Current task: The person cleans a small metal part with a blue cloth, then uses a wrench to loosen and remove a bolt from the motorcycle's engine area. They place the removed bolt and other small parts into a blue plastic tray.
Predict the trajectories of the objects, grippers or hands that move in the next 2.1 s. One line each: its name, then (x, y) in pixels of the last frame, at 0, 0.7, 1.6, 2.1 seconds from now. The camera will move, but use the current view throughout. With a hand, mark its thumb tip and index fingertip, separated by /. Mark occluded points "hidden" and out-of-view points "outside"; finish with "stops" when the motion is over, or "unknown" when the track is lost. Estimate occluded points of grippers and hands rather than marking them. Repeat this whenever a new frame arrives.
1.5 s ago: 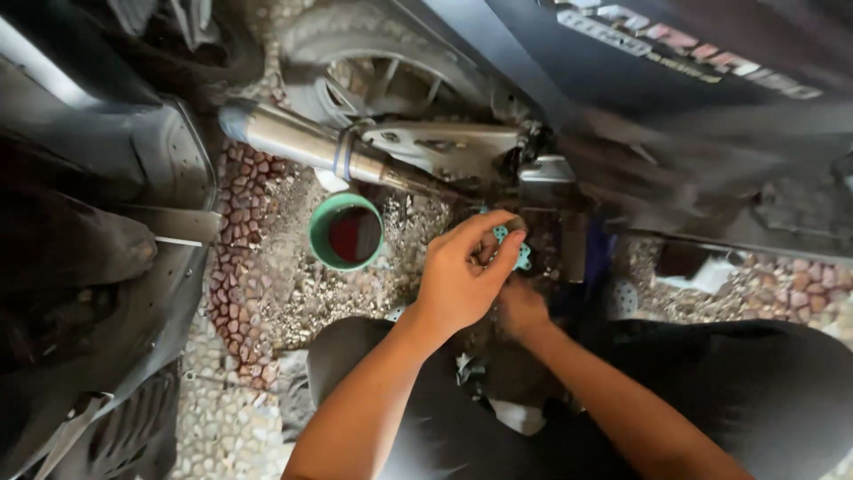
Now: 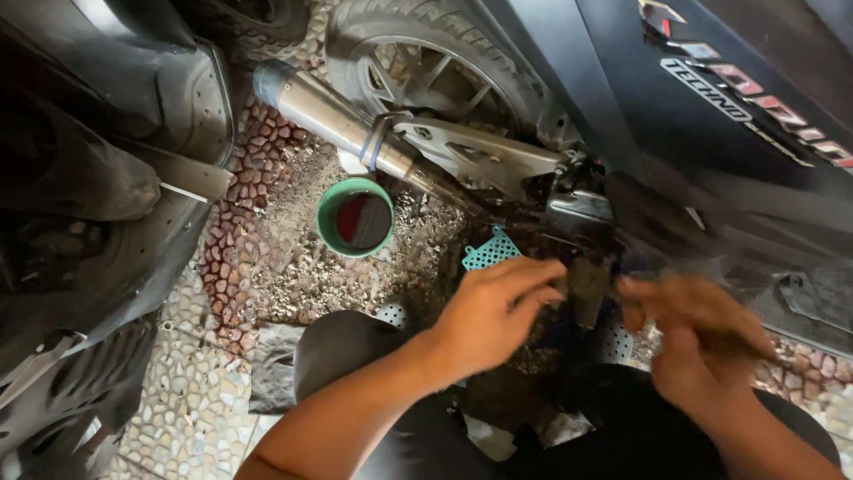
small cylindrical metal part: (546, 287) (547, 290) (545, 288) (550, 306)
dark-handled cleaning brush: (673, 320) (617, 316) (660, 322) (653, 339)
left hand: (551, 291)/(563, 266) (551, 293)/(563, 272) (569, 299)/(579, 276) (585, 329)/(594, 299)
right hand: (675, 320)/(653, 298) (608, 319)/(599, 302) (627, 311)/(619, 301) (608, 322)/(614, 296)

